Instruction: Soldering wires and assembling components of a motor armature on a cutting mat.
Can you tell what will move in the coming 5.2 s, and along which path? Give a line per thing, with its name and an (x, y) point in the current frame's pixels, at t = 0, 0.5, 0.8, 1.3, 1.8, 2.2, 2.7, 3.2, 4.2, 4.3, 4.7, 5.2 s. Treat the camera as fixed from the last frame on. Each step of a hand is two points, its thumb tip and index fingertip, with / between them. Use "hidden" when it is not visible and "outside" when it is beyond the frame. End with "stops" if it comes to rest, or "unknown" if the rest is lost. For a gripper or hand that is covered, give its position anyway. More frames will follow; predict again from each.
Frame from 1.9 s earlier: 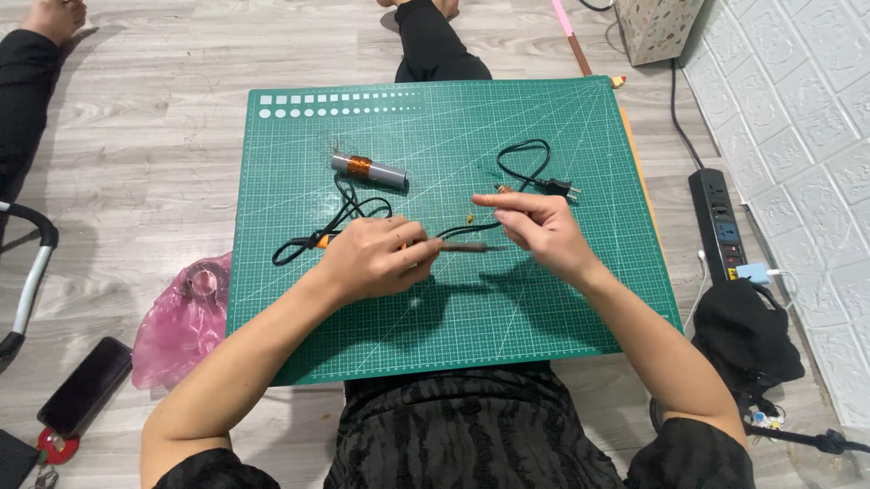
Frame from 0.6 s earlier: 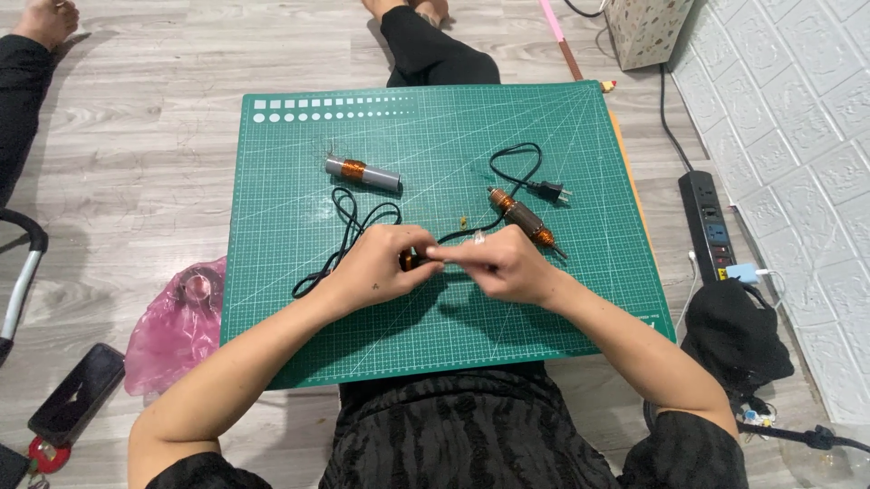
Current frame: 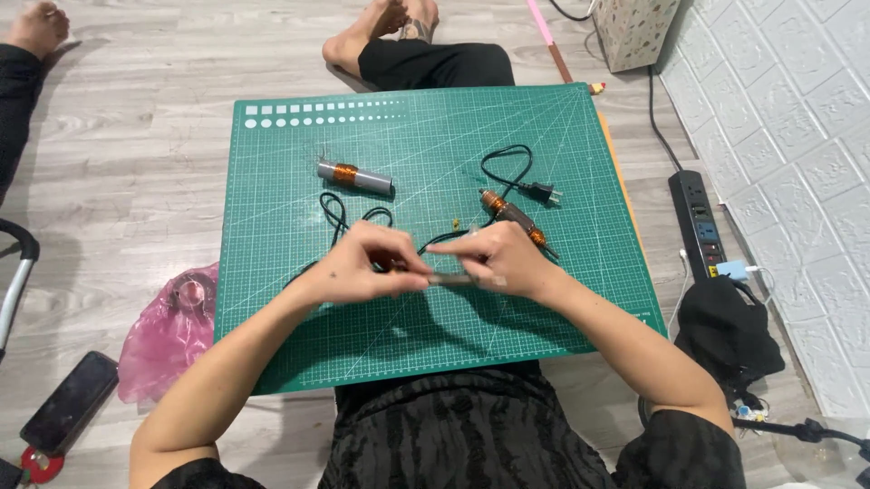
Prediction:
corded soldering iron with orange and black handle: (391, 269) (388, 245) (387, 250) (382, 249) (360, 222) (374, 218) (361, 256) (391, 307) (401, 301) (401, 298) (358, 223) (408, 298)
left hand: (426, 281)/(426, 276) (423, 241)/(422, 233) (425, 252)/(423, 245) (412, 244)/(414, 236) (388, 206)/(394, 204) (391, 213)/(398, 199) (395, 262)/(396, 255) (417, 330)/(425, 286) (417, 318)/(433, 245) (420, 315)/(425, 299) (388, 212)/(382, 208) (431, 310)/(443, 260)
right hand: (465, 249)/(432, 249) (459, 247)/(455, 249) (459, 247)/(435, 247) (445, 257)/(441, 259) (459, 247)/(430, 237) (469, 262)/(442, 240) (474, 266)/(439, 245) (472, 245)/(455, 219) (452, 248)/(452, 249) (447, 244)/(449, 251) (444, 252)/(420, 245) (459, 238)/(459, 235)

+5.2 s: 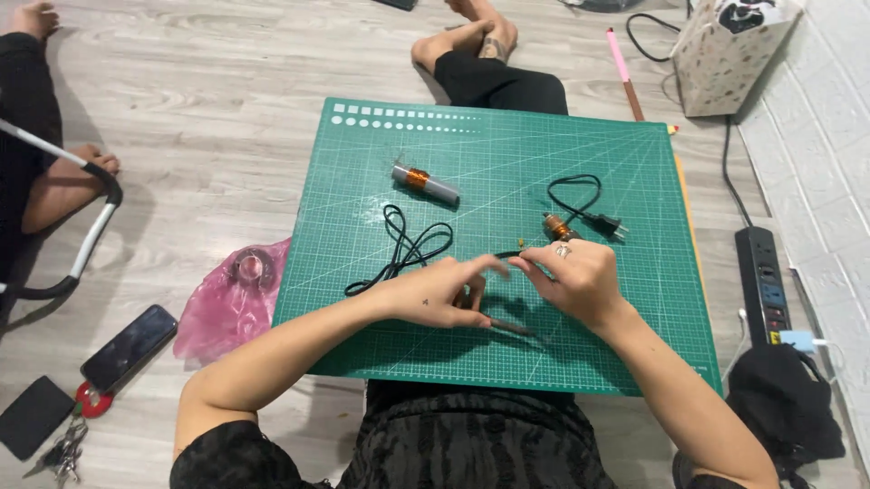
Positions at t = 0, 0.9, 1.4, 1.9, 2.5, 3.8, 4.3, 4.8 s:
corded soldering iron with orange and black handle: (462, 307) (458, 309) (453, 284) (430, 230) (456, 285) (440, 237) (458, 296) (443, 240)
left hand: (484, 322)/(501, 276) (480, 326)/(499, 283) (476, 292)/(477, 281) (463, 225)/(463, 219) (481, 293)/(486, 284) (467, 230)/(469, 225) (483, 307)/(497, 257) (471, 235)/(468, 230)
right hand: (520, 256)/(521, 253) (509, 260)/(509, 250) (513, 258)/(528, 262) (506, 266)/(486, 265) (516, 254)/(518, 250) (504, 261)/(491, 261) (503, 262)/(513, 262) (505, 263)/(501, 264)

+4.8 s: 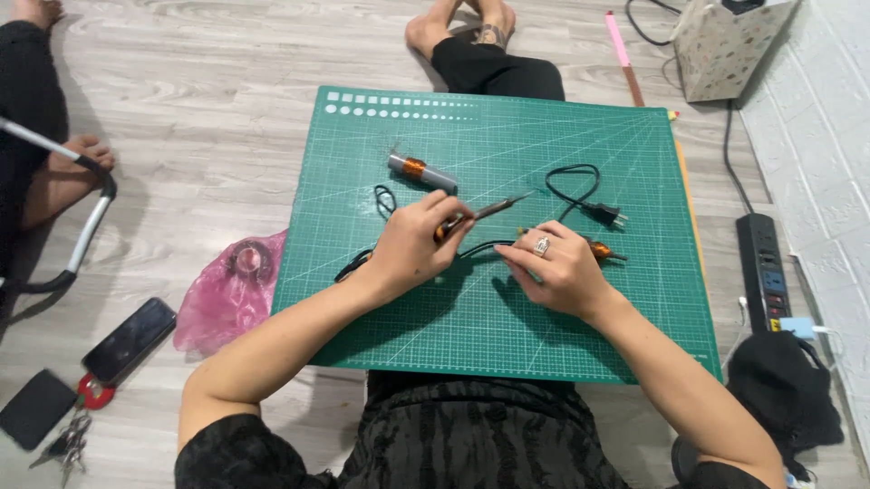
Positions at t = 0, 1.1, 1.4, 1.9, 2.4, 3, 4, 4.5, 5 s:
corded soldering iron with orange and black handle: (443, 230) (462, 289) (462, 290) (462, 287) (459, 286) (458, 280) (446, 258) (434, 233) (440, 258)
motor armature with copper windings and dark core: (570, 246) (555, 241) (557, 244) (555, 242) (556, 240) (554, 237) (550, 239) (546, 239) (549, 255)
left hand: (471, 224)/(469, 219) (472, 301)/(478, 295) (474, 303)/(478, 299) (478, 301)/(477, 297) (477, 301)/(477, 292) (482, 295)/(489, 253) (467, 262)/(463, 255) (444, 234)/(449, 231) (464, 260)/(470, 255)

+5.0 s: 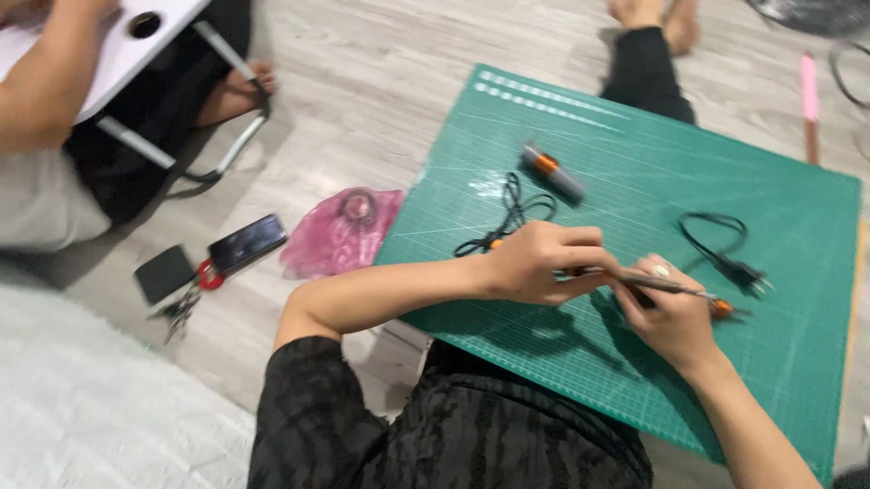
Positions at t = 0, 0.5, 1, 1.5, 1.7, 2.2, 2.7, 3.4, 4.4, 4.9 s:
corded soldering iron with orange and black handle: (578, 265) (589, 307) (588, 287) (570, 259) (566, 257) (592, 240) (599, 274) (582, 322) (573, 208) (577, 324)
motor armature with copper windings and dark core: (687, 299) (720, 302) (720, 298) (708, 303) (709, 301) (711, 299) (707, 300) (719, 294) (717, 290) (706, 277)
left hand: (602, 275)/(614, 272) (613, 332)/(620, 302) (611, 300)/(610, 296) (589, 256)/(585, 261) (586, 252)/(584, 258) (621, 240)/(625, 245) (631, 282)/(645, 285) (608, 350)/(641, 292) (607, 211)/(607, 207) (604, 344)/(616, 299)
right hand: (615, 283)/(617, 275) (642, 286)/(658, 295) (646, 281)/(663, 297) (635, 283)/(653, 293) (641, 281)/(656, 292) (641, 286)/(638, 285) (654, 280)/(640, 275) (669, 260)/(664, 259) (652, 277)/(639, 266) (630, 275)/(627, 271)

